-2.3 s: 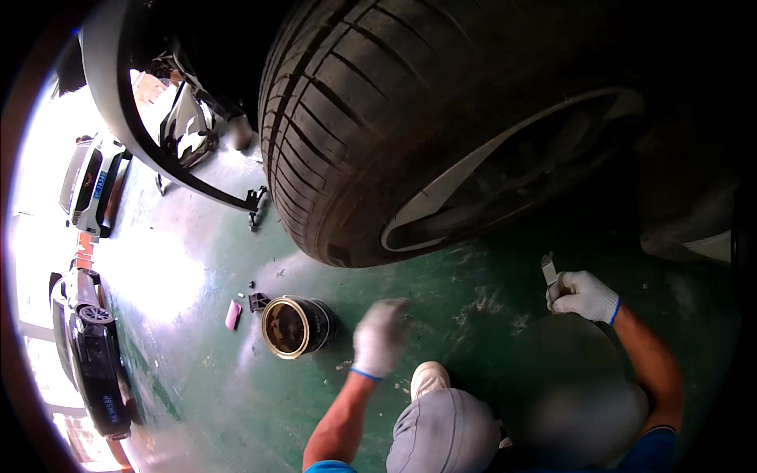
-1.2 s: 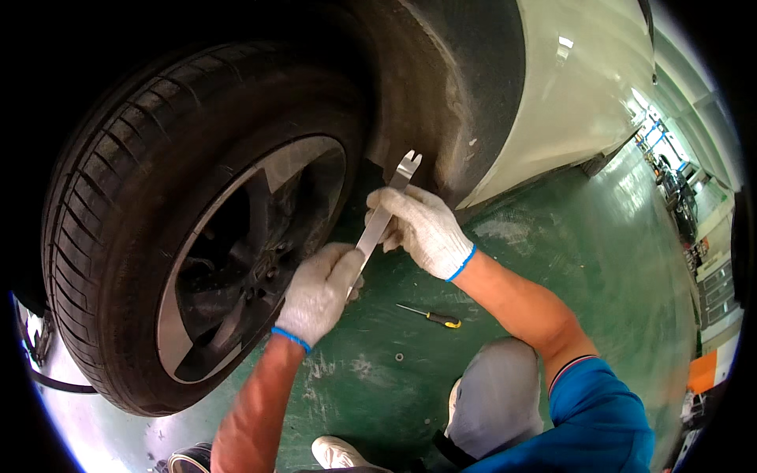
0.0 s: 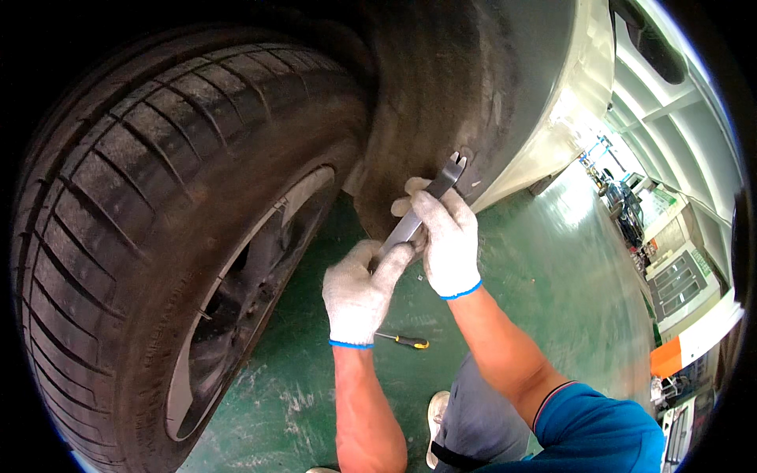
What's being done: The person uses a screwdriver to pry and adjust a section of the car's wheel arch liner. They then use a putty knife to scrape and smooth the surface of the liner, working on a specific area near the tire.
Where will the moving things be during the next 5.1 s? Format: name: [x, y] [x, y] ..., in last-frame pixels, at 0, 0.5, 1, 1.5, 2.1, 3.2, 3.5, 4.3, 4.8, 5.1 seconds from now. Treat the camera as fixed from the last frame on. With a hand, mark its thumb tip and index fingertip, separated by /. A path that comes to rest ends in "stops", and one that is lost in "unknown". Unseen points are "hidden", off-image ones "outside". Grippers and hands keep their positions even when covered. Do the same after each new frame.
flat metal pry tool with forked tip: [416, 214] [416, 211] [410, 205] [425, 209] [426, 204] [424, 203] [420, 198] [426, 199] [425, 193] [410, 188]
left hand: [407, 247]/[388, 255] [402, 244]/[385, 250] [403, 239]/[366, 254] [408, 237]/[401, 250] [409, 241]/[402, 261] [409, 235]/[404, 249] [406, 230]/[395, 243] [409, 234]/[401, 246] [407, 234]/[399, 248] [394, 221]/[378, 228]
right hand: [422, 196]/[412, 185] [424, 191]/[412, 180] [423, 184]/[407, 171] [424, 189]/[417, 176] [422, 191]/[418, 178] [418, 194]/[413, 176] [416, 194]/[407, 176] [416, 199]/[411, 182] [411, 196]/[411, 177] [405, 189]/[401, 176]

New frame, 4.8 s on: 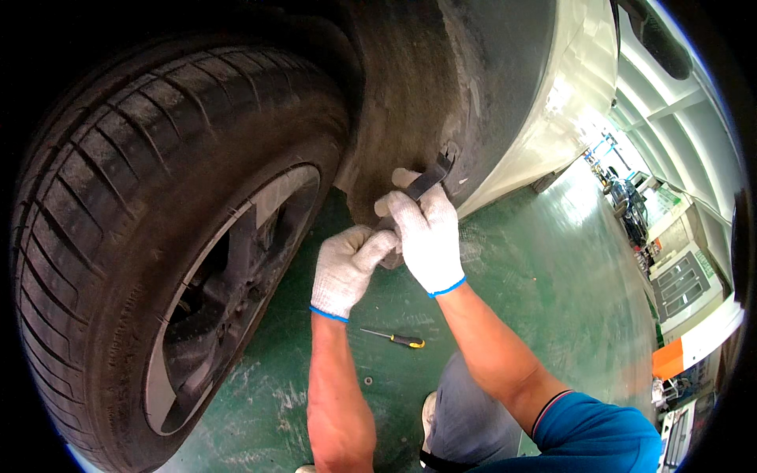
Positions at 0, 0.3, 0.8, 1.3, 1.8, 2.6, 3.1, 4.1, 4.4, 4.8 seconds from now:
flat metal pry tool with forked tip: [412, 195] [397, 190] [400, 193] [405, 193] [406, 192] [420, 190] [414, 191] [432, 178] [436, 172] [437, 174]
left hand: [393, 237]/[387, 251] [381, 224]/[366, 231] [380, 226]/[372, 232] [386, 220]/[374, 230] [392, 218]/[382, 227] [410, 218]/[398, 224] [404, 219]/[385, 227] [429, 192]/[419, 168] [441, 178]/[433, 135] [440, 184]/[438, 149]
right hand: [397, 198]/[398, 178] [390, 192]/[387, 177] [391, 196]/[393, 181] [396, 192]/[395, 175] [401, 193]/[400, 178] [401, 204]/[396, 180] [402, 194]/[382, 187] [348, 258]/[340, 231] [349, 247]/[341, 223] [363, 245]/[358, 226]

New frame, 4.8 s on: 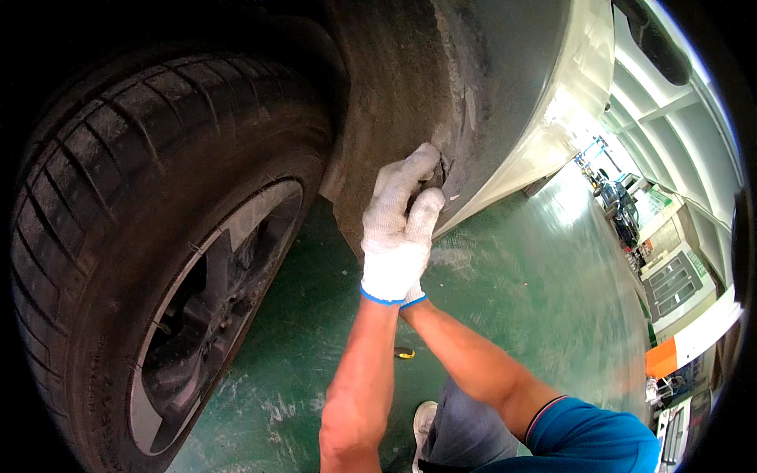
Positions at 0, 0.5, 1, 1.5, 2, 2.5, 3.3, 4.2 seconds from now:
flat metal pry tool with forked tip: [428, 183] [396, 199] [379, 252] [421, 212] [437, 181] hidden hidden hidden
left hand: [431, 196]/[429, 159] [419, 183]/[396, 160] [362, 197]/[363, 178] [404, 197]/[401, 188] [418, 183]/[415, 178] [427, 171]/[420, 162] [436, 164]/[428, 150] [438, 192]/[433, 181]
right hand: [351, 257]/[346, 236] [369, 268]/[365, 259] [368, 299]/[355, 314] [392, 241]/[376, 241] [388, 235]/[374, 219] [379, 195]/[378, 173] [396, 227]/[385, 222] [386, 283]/[383, 275]

